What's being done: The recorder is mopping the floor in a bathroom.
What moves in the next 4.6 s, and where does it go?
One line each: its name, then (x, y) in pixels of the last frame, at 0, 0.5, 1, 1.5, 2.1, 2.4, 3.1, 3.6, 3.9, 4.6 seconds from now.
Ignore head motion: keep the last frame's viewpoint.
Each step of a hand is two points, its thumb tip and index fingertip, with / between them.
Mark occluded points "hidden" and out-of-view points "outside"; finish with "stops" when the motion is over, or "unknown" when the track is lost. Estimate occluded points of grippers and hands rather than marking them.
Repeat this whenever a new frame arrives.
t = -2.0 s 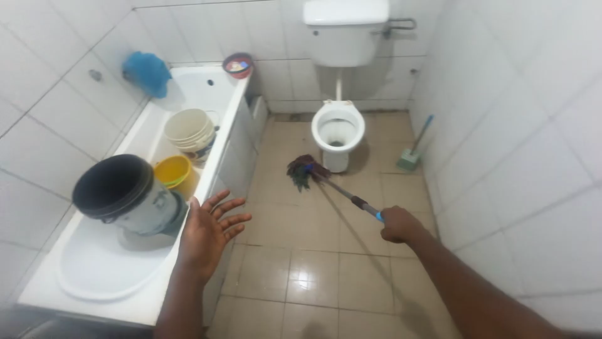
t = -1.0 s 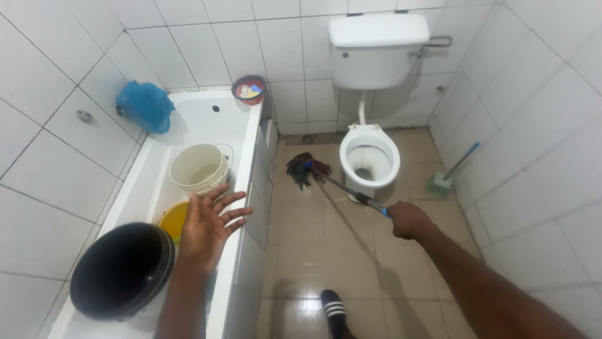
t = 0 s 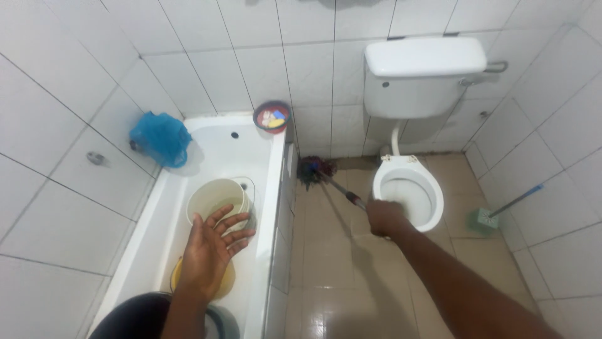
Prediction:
string mop with blue-gripped metal handle: (337, 186) (356, 272) outside outside outside outside (322, 254) (339, 224) (340, 241) outside
left hand: (194, 212)/(234, 207) (217, 299)/(259, 290) outside outside outside outside (283, 311)/(284, 295) (313, 283)/(310, 284) (324, 311)/(316, 302) outside
right hand: (377, 225)/(375, 216) outside/(425, 328) outside outside outside outside outside outside outside outside

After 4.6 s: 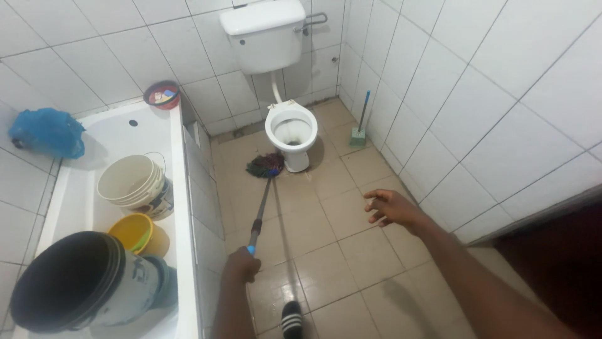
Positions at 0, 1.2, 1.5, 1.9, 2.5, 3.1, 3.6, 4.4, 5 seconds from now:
string mop with blue-gripped metal handle: (263, 202) (254, 133) (258, 135) (257, 165) (289, 222) (290, 197) (319, 238) (396, 323) (386, 285)
left hand: (252, 261)/(250, 258) (236, 175)/(233, 169) (240, 181)/(234, 176) (243, 215)/(239, 213) (297, 260)/(288, 242) (291, 244)/(285, 230) (324, 289)/(319, 287) outside outside
right hand: (370, 202)/(366, 198) (367, 133)/(352, 143) (369, 155)/(359, 164) (377, 194)/(373, 194) (490, 274)/(480, 262) (469, 254)/(461, 246) (524, 261)/(508, 250) (545, 308)/(518, 290) (530, 295)/(511, 281)

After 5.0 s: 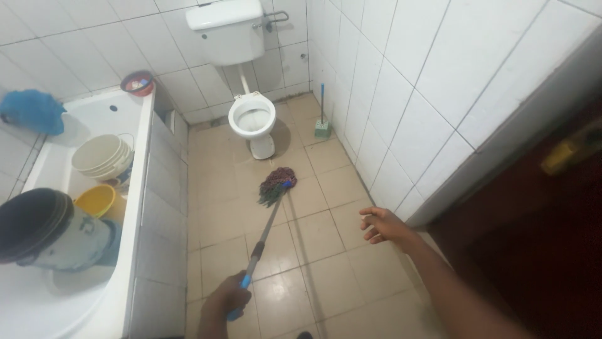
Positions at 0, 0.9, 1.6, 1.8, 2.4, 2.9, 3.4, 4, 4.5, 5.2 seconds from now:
string mop with blue-gripped metal handle: (269, 223) (267, 155) (268, 113) (265, 101) (250, 80) (251, 97) (250, 126) (262, 106) (265, 100) (253, 110)
left hand: (244, 294)/(249, 274) (236, 207)/(240, 196) (249, 146)/(250, 144) (246, 133)/(247, 132) (230, 107)/(232, 107) (229, 128)/(234, 125) (227, 163)/(231, 157) (241, 138)/(243, 137) (242, 132)/(242, 129) (236, 138)/(236, 139)
right hand: (365, 219)/(361, 215) (343, 148)/(342, 149) (337, 106)/(336, 108) (333, 101)/(334, 106) (311, 112)/(315, 114) (308, 117)/(314, 120) (313, 145)/(317, 147) (323, 153)/(328, 157) (317, 147)/(324, 153) (318, 163)/(324, 163)

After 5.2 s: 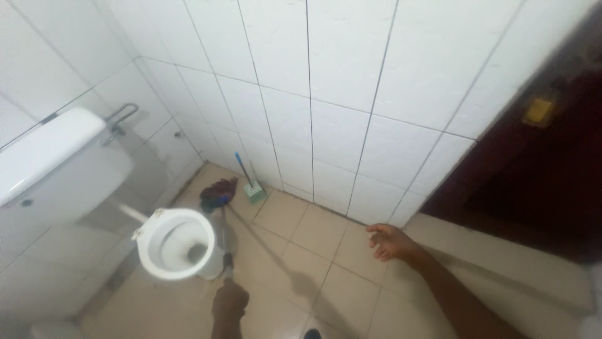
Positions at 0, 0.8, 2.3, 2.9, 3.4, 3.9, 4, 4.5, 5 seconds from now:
string mop with blue-gripped metal handle: (225, 235) (293, 295) (427, 325) (299, 271) (479, 337) outside (473, 332) (320, 279) (352, 276)
left hand: (235, 286)/(233, 286) (345, 314)/(349, 321) (287, 287)/(293, 287) (240, 325)/(246, 323) (308, 317)/(311, 314) (387, 294)/(389, 289) (384, 287)/(387, 284) (302, 245)/(306, 235) (292, 220)/(301, 211)
right hand: (372, 239)/(367, 231) outside/(364, 322) outside (381, 263)/(378, 276) outside outside outside (413, 272)/(408, 288) (499, 266)/(489, 277)

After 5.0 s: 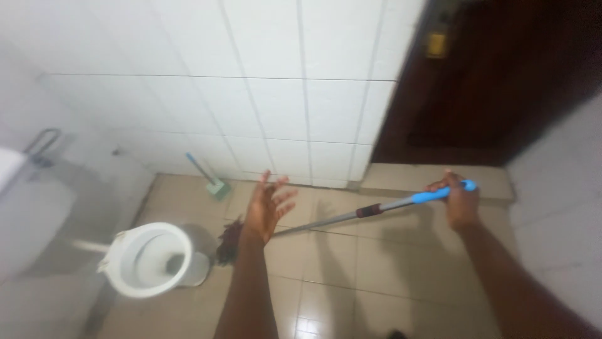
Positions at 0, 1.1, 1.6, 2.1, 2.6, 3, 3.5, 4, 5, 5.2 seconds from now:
string mop with blue-gripped metal handle: (334, 220) (394, 210) (328, 187) (392, 225) (467, 325) outside outside outside outside outside
left hand: (268, 182)/(274, 174) (263, 160)/(283, 157) (201, 144)/(229, 144) (246, 129)/(272, 135) (298, 150)/(322, 162) (312, 161)/(334, 178) (325, 166)/(347, 192) (290, 167)/(315, 194) (238, 253)/(267, 280) (252, 248)/(281, 276)
right hand: (449, 172)/(443, 184) (542, 202)/(532, 211) (454, 158)/(446, 166) outside outside outside outside outside outside outside

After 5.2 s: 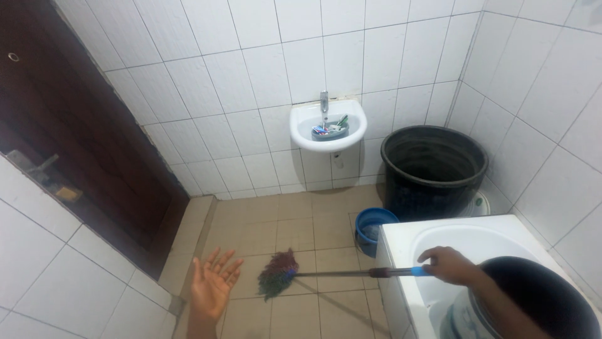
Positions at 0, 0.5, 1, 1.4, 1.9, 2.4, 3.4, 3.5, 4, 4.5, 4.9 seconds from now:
string mop with blue-gripped metal handle: (344, 274) (297, 247) (251, 235) (278, 243) (339, 256) (356, 262) (267, 229) (265, 226) (251, 204) (238, 185) (233, 177)
left hand: (195, 258)/(221, 249) (156, 235)/(184, 228) (38, 313)/(78, 295) (82, 288)/(119, 274) (186, 234)/(213, 227) (195, 240)/(220, 233) (92, 233)/(124, 225) (84, 238)/(117, 230) (66, 255)/(97, 246) (71, 224)/(98, 220) (66, 238)/(91, 234)
right hand: (425, 269)/(423, 264) (355, 243)/(356, 241) (293, 237)/(293, 233) (339, 248)/(337, 243) (423, 242)/(426, 240) (440, 246)/(441, 244) (305, 229)/(309, 231) (302, 227)/(306, 228) (282, 200)/(287, 201) (264, 188)/(266, 187) (262, 183)/(262, 183)

